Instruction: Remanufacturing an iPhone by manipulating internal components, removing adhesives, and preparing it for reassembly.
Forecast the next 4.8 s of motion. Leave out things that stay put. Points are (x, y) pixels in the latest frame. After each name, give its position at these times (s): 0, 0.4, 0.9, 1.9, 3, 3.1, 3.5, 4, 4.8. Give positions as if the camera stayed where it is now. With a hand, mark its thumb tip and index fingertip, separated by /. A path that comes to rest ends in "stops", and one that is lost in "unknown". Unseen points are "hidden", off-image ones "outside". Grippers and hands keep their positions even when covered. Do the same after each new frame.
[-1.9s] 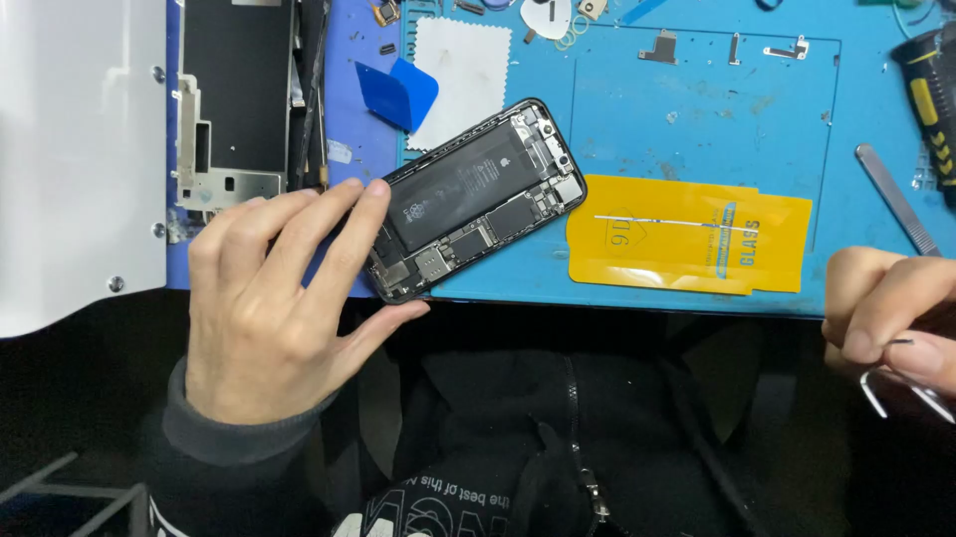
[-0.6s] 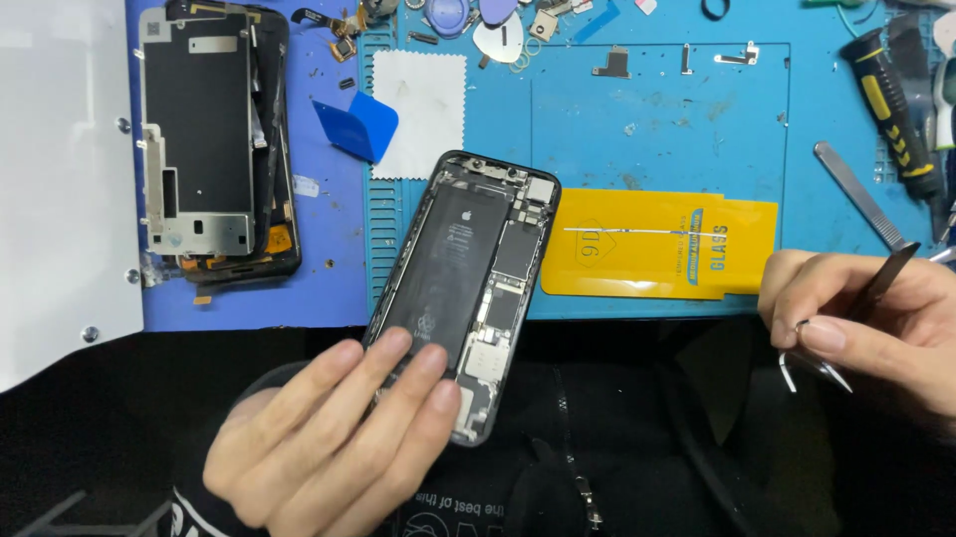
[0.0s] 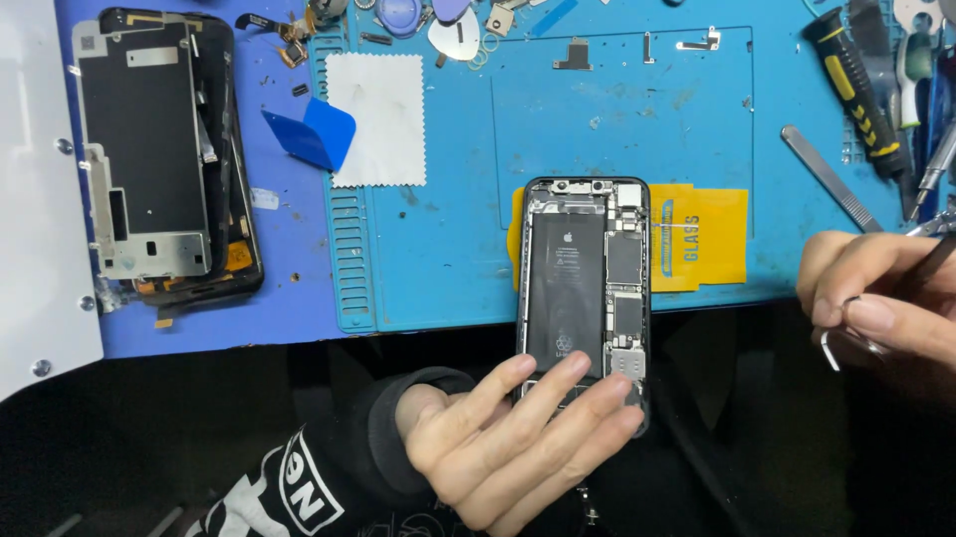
opened iPhone chassis: (584, 303) (586, 289) (574, 271) (567, 250) (569, 257) (570, 259) (577, 263) stops
black ESD tweezers: (926, 265) (855, 230) (780, 204) (726, 133) (672, 118) stops
thin adhesive strip: (848, 336) (772, 307) (704, 279) (651, 210) (589, 182) stops
left hand: (591, 420)/(622, 389) (571, 392)/(603, 359) (579, 407)/(561, 317) (502, 223)/(514, 167) (509, 216)/(516, 183) (511, 218)/(517, 182) (521, 228)/(531, 193) (516, 231)/(527, 190) (514, 229)/(523, 192)
right hand: (862, 310)/(833, 308) (771, 272)/(761, 274) (700, 247)/(693, 244) (666, 207)/(674, 196) (631, 197)/(650, 183) (629, 196)/(651, 185) (622, 194)/(646, 184) (633, 191)/(647, 182) (631, 190)/(650, 182)

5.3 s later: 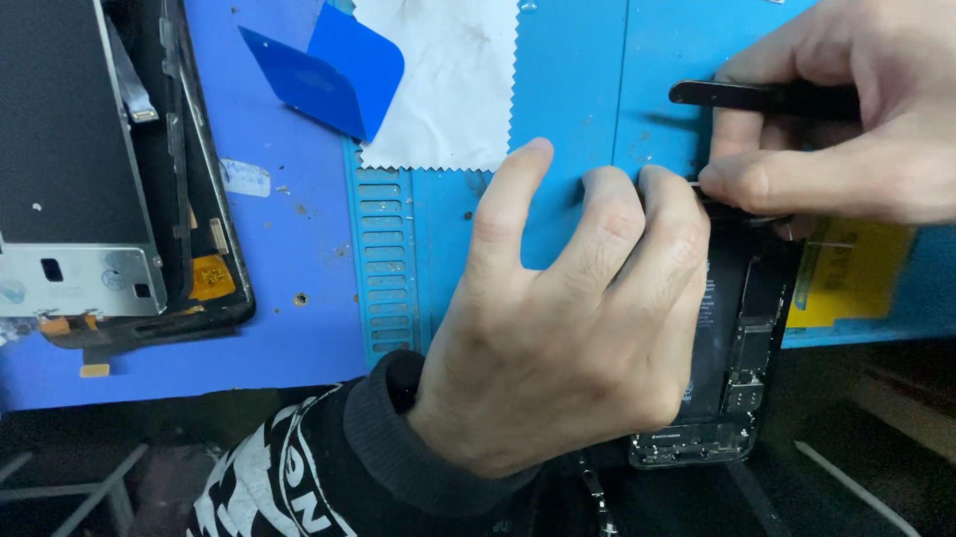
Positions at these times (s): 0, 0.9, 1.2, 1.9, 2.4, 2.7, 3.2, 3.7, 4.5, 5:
black ESD tweezers: (798, 100) (882, 101) (889, 118) (857, 130) (853, 139) (842, 143) stops
thin adhesive strip: (698, 185) (733, 182) (728, 189) (714, 192) (714, 196) (709, 199) (706, 199) (700, 198) (707, 199) (713, 200)
left hand: (645, 258)/(625, 231) (634, 256)/(610, 234) (646, 249)/(642, 207) (648, 271)/(655, 215) (732, 301)/(672, 213) (745, 313)/(677, 213) (744, 315)/(680, 206) (714, 326)/(670, 219) (717, 328)/(673, 223) (709, 325)/(671, 235)
right hand: (723, 190)/(742, 178) (768, 215)/(813, 180) (776, 204)/(805, 184) (753, 210)/(788, 197) (744, 211)/(779, 197) (741, 208)/(773, 201) (735, 210)/(769, 206) (722, 212)/(768, 212) (741, 215)/(772, 203) (748, 213)/(781, 207)

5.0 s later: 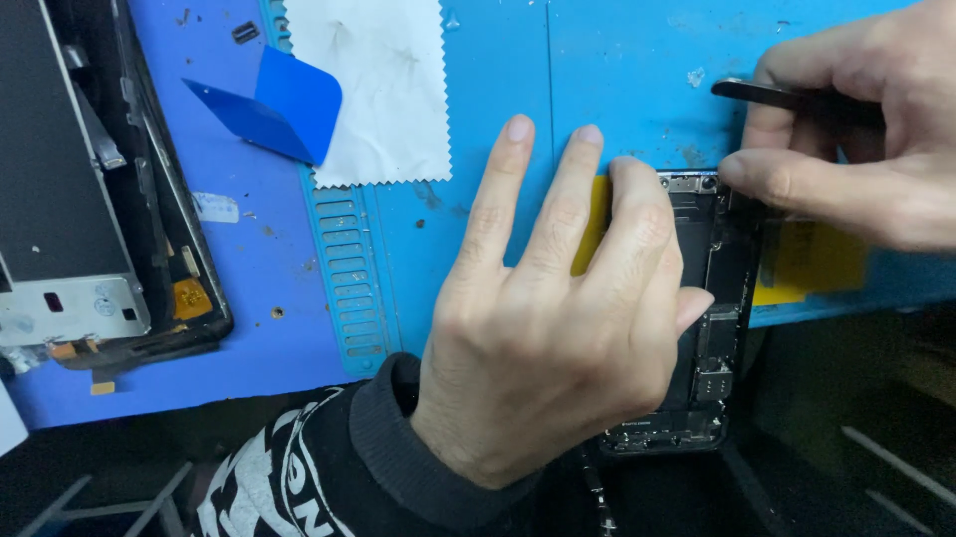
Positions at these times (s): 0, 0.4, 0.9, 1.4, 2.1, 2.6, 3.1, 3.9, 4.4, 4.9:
opened iPhone chassis: (687, 319) (696, 328) (696, 320) (695, 323) (711, 319) (711, 321) (718, 318) (712, 328) stops
black ESD tweezers: (828, 104) (821, 115) (814, 109) (810, 114) (854, 98) (910, 87) (868, 101) (788, 166) (819, 151) (887, 127)
thin adhesive strip: (693, 172) (701, 176) (696, 173) (694, 178) (715, 168) (740, 175) (721, 171) (722, 177) (739, 181) (729, 173)
left hand: (686, 302)/(640, 213) (693, 309)/(664, 193) (717, 306)/(684, 180) (705, 291)/(668, 184) (682, 249)/(656, 185) (706, 258)/(674, 179) (714, 269)/(681, 174) (707, 274)/(680, 188) (703, 280)/(685, 186) (697, 279)/(683, 185)
right hand: (737, 182)/(770, 173) (742, 185)/(774, 183) (718, 185)/(763, 174) (712, 192)/(758, 179) (744, 186)/(790, 158) (782, 146)/(798, 130) (742, 177)/(755, 151) (760, 201)/(743, 160) (778, 182)/(757, 151) (768, 169)/(762, 139)

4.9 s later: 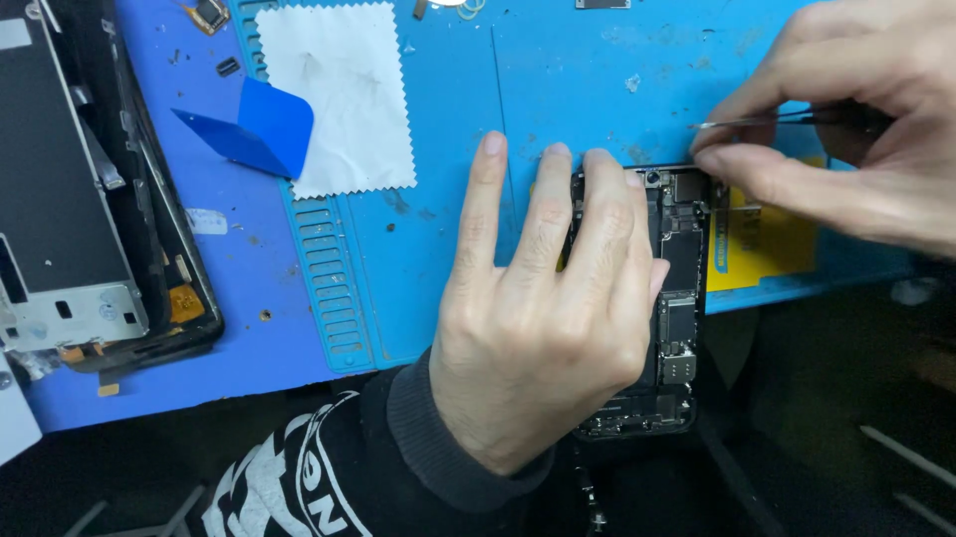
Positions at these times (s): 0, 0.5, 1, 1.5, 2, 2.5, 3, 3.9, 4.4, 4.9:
opened iPhone chassis: (660, 303) (656, 303) (649, 300) (648, 299) (623, 301) (623, 304) (628, 306) (636, 303) (626, 306) (649, 323)
black ESD tweezers: (814, 116) (730, 167) (705, 187) (695, 177) (695, 168) (654, 176) (659, 188) (742, 174) (799, 200) (854, 225)
thin adhesive strip: (674, 166) (662, 165) (640, 164) (619, 166) (608, 168) hidden hidden (657, 166) (664, 166) (665, 180)
left hand: (648, 261)/(623, 177) (652, 251)/(621, 175) (642, 261)/(616, 180) (641, 264)/(612, 194) (618, 280)/(581, 208) (614, 279)/(578, 214) (621, 278)/(576, 231) (627, 282)/(591, 212) (620, 280)/(569, 262) (648, 263)/(666, 190)
right hand: (717, 161)/(708, 135) (733, 187)/(696, 149) (747, 197)/(686, 158) (721, 195)/(661, 149) (706, 186)/(655, 149) (668, 194)/(602, 157) (680, 193)/(615, 153) (763, 198)/(703, 156) unknown

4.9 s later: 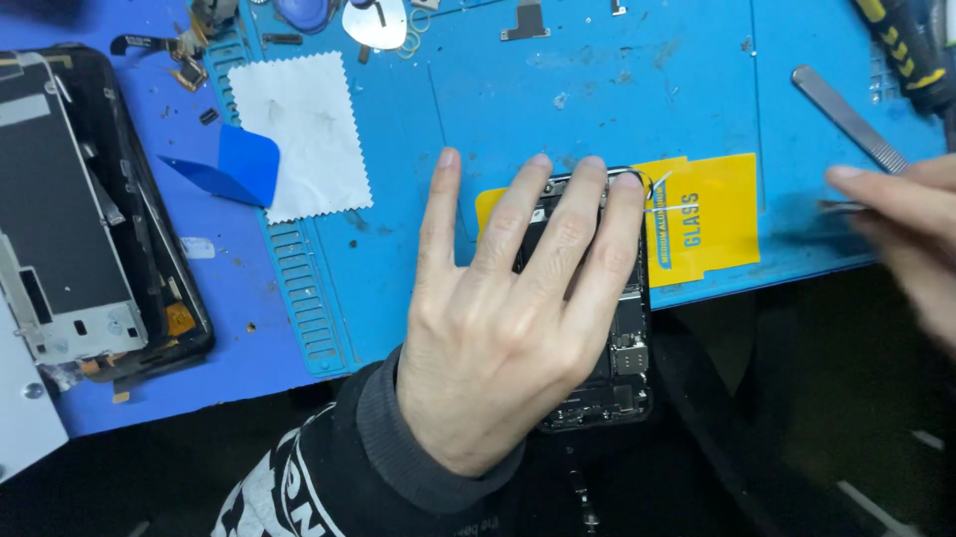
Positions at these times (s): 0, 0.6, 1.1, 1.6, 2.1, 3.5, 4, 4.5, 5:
opened iPhone chassis: (611, 304) (628, 317) (655, 317) (635, 323) (629, 294) (639, 272) (641, 270) (640, 274) (641, 279)
silver scalpel: (854, 122) (854, 122) (899, 116) (843, 211) (788, 305) (740, 268) (712, 278) stops
thin adhesive strip: (623, 169) (651, 167) (668, 165) (651, 176) (649, 151) stops
left hand: (608, 247)/(617, 177) (611, 272)/(659, 180) (627, 265)/(677, 178) (615, 265)/(650, 185) (620, 232)/(640, 157) (629, 213)/(640, 147) (636, 211)/(641, 147) (633, 213)/(640, 151) (631, 212)/(638, 155)
right hand: (849, 233)/(827, 198) (851, 205)/(842, 163) (947, 154)/outside (955, 71)/outside (745, 276)/(802, 245) (704, 276)/(721, 257) (696, 271)/(692, 252) (696, 270)/(690, 251) (701, 266)/(698, 238)

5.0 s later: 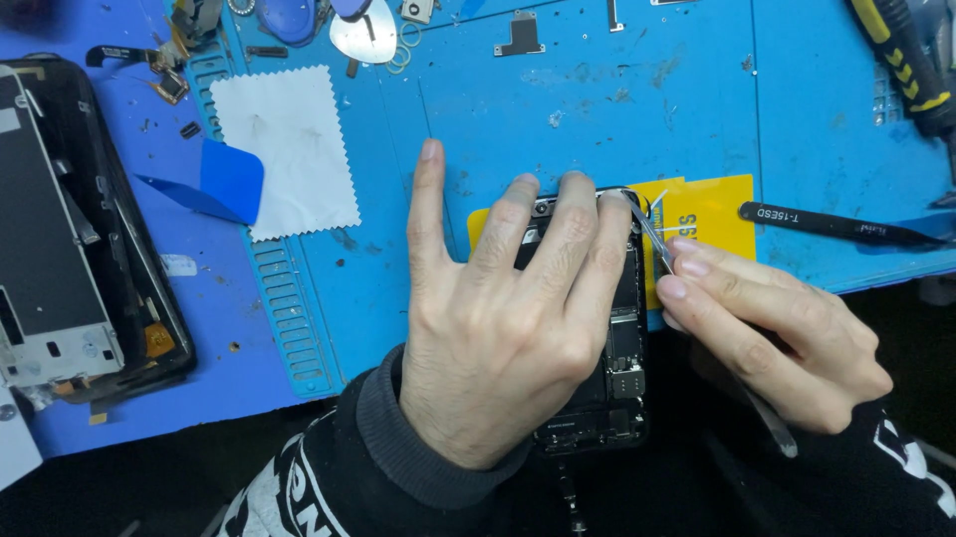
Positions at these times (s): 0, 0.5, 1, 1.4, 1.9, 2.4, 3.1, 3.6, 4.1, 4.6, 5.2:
opened iPhone chassis: (606, 324) (609, 325) (605, 324) (603, 323) (601, 329) (603, 325) (601, 327) (599, 342) (575, 345) (570, 335) (563, 411)
silver scalpel: (696, 310) (706, 310) (705, 309) (701, 309) (708, 312) (704, 309) (807, 320) (928, 378) (728, 239) (820, 248) (789, 493)
left hand: (599, 253)/(607, 192) (600, 253)/(607, 193) (599, 254)/(607, 194) (600, 251)/(605, 194) (596, 258)/(603, 199) (599, 256)/(604, 201) (590, 255)/(600, 203) (595, 276)/(608, 209) (568, 345)/(566, 288) (552, 424)/(591, 401) outside
right hand: (679, 301)/(673, 276) (691, 289)/(681, 270) (689, 299)/(677, 277) (686, 287)/(676, 268) (690, 299)/(680, 275) (684, 288)/(675, 265) (773, 315)/(792, 286) (855, 269)/(847, 226) (653, 212)/(677, 193) (743, 200)/(762, 197) (696, 489)/(684, 479)

